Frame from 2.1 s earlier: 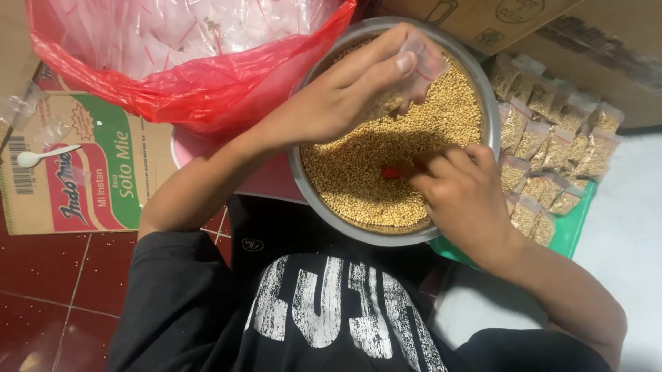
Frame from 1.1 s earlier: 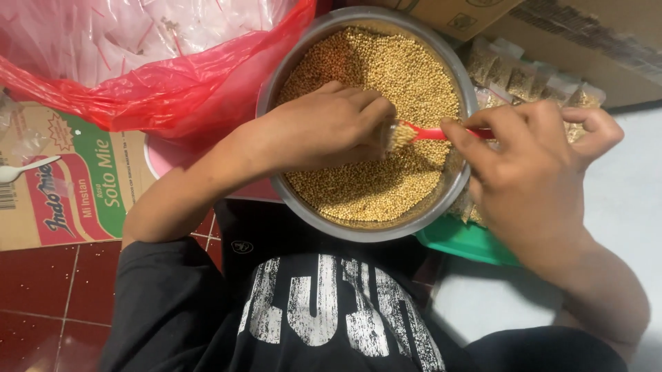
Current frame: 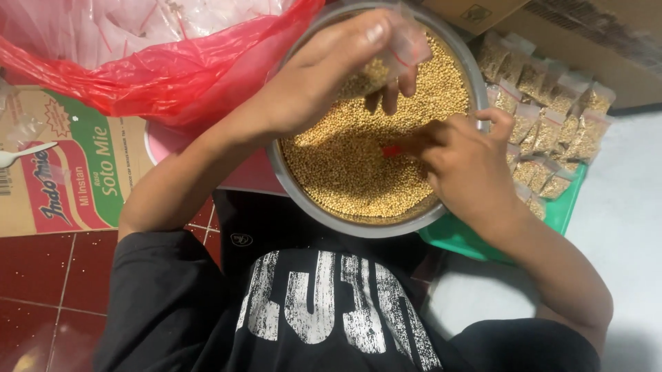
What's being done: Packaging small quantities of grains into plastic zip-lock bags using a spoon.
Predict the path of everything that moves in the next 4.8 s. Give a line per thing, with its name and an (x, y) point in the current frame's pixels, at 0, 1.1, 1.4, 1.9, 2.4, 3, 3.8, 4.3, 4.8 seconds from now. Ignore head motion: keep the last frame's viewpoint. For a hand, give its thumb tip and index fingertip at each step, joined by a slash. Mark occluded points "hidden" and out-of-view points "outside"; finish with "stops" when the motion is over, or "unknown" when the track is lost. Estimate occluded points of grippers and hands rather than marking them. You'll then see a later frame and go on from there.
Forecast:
red plastic spoon: (405, 149) (482, 116) (513, 120) (525, 91) (392, 156) stops
small clear zip-lock bag: (385, 62) (395, 121) (404, 113) (393, 113) (384, 86) (395, 108) (399, 109) (399, 117) (408, 140)
left hand: (377, 27)/(423, 57) (390, 131)/(413, 116) (390, 105)/(430, 108) (385, 132)/(423, 116) (393, 118)/(419, 64) (395, 134)/(433, 77) (396, 98)/(385, 89) (391, 110)/(401, 105) (395, 131)/(396, 117)
right hand: (410, 156)/(394, 152) (490, 101)/(478, 87) (560, 105)/(521, 91) (622, 73)/(549, 67) (422, 151)/(423, 150) (414, 122)/(420, 109) (413, 116)/(425, 98) (399, 125)/(408, 123) (428, 153)/(435, 150)

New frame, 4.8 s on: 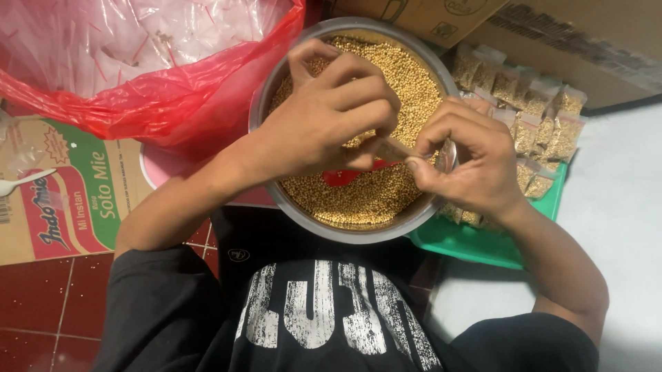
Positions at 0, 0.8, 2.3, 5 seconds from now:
small clear zip-lock bag: (393, 151) (405, 161) (448, 212) (443, 219)
left hand: (380, 143)/(379, 130) (389, 147)/(387, 136) (375, 132)/(363, 100) unknown
right hand: (413, 161)/(420, 159) (397, 191)/(413, 136) (436, 233)/(453, 204) (418, 240)/(428, 267)

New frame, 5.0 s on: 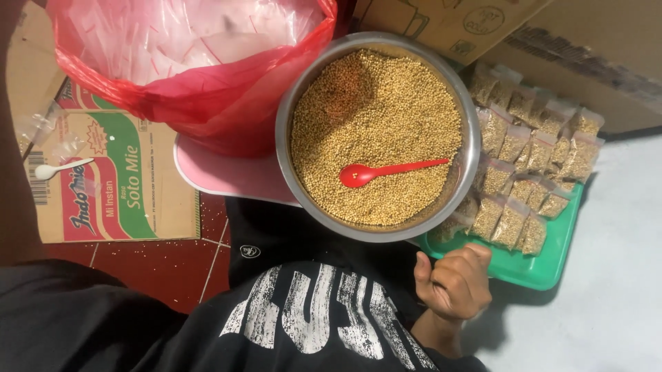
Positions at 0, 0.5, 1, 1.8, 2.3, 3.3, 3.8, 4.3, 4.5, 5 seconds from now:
red plastic spoon: (393, 169) (393, 169) (393, 169) (393, 169) (393, 169) (416, 145) (394, 159) (448, 145) (436, 138) (505, 142)
small clear zip-lock bag: hidden (418, 161) (407, 146) (385, 121) (394, 135) (377, 111) (379, 110) (386, 149) (388, 152) (393, 101)
right hand: (424, 250)/(433, 277) (460, 234)/(468, 204) (429, 162)/(432, 150) (418, 107)/(417, 129) (416, 129)/(417, 131) (425, 145)/(427, 143) (399, 168)/(399, 169) (468, 146)/(462, 146) (460, 133)/(446, 132) (544, 143)/(516, 133)

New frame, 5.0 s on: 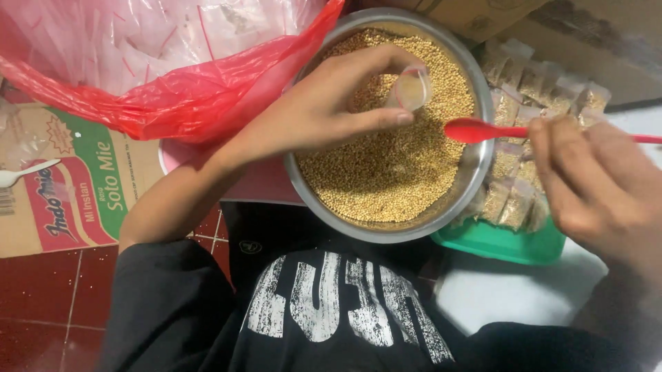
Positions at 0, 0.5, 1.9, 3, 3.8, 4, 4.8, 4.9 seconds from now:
red plastic spoon: (522, 132) (407, 180) (423, 155) (448, 134) (390, 184) stops
small clear zip-lock bag: (408, 91) (399, 98) (387, 75) (390, 141) (380, 126) (384, 123) (390, 123) (397, 126)
left hand: (404, 123)/(419, 70) (393, 121)/(419, 82) (381, 94)/(409, 63) (384, 163)/(384, 132) (376, 135)/(404, 94) (383, 132)/(406, 85) (386, 112)/(409, 71) (384, 117)/(407, 71)
right hand: (562, 133)/(533, 121) (414, 182)/(398, 176) (442, 143)/(434, 150) (478, 131)/(466, 135) (411, 154)/(407, 146) (413, 127)/(408, 112) (420, 126)/(425, 121) (412, 130)/(420, 111)

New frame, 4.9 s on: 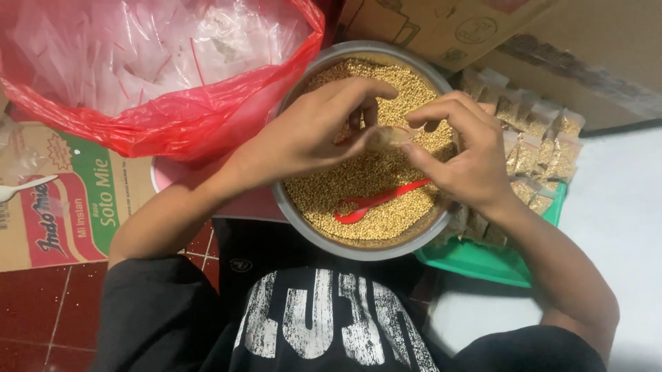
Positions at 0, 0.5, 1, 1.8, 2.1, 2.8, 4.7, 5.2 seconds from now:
small clear zip-lock bag: (387, 138) (380, 121) (381, 137) (384, 148) (398, 154) (462, 234) stops
left hand: (375, 130)/(394, 87) (377, 138)/(387, 100) (374, 137)/(388, 111) (358, 147)/(379, 119) (374, 157)/(387, 120) (375, 160)/(388, 106) (125, 49)/(104, 44) unknown
right hand: (402, 142)/(409, 125) (389, 132)/(394, 128) (382, 139)/(390, 137) (396, 176)/(414, 147) (401, 168)/(403, 154) (463, 243)/(480, 225) (432, 252)/(443, 250) (423, 252)/(433, 249)

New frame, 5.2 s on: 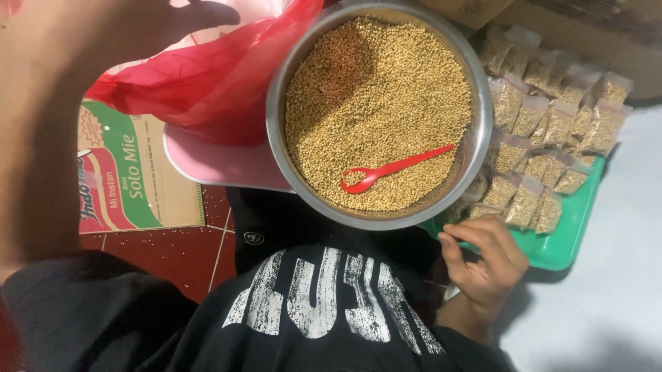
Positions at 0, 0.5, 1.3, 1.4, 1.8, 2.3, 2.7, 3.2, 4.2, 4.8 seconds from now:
red plastic spoon: (396, 166) (396, 166) (396, 166) (396, 166) (396, 166) (396, 166) (396, 166) (388, 176) hidden (463, 111)
small clear zip-lock bag: hidden (337, 19) (402, 161) (407, 159) (420, 193) (394, 179) (381, 150) (380, 108) (369, 87) (390, 106)
right hand: (440, 231)/(450, 228) (430, 234)/(439, 228) (407, 189)/(423, 192) (412, 188)/(427, 190) (429, 204)/(426, 174) (467, 204)/(463, 190) (430, 202)/(411, 177) (397, 187)/(397, 172) (400, 159)/(384, 141) (484, 133)/(484, 102)

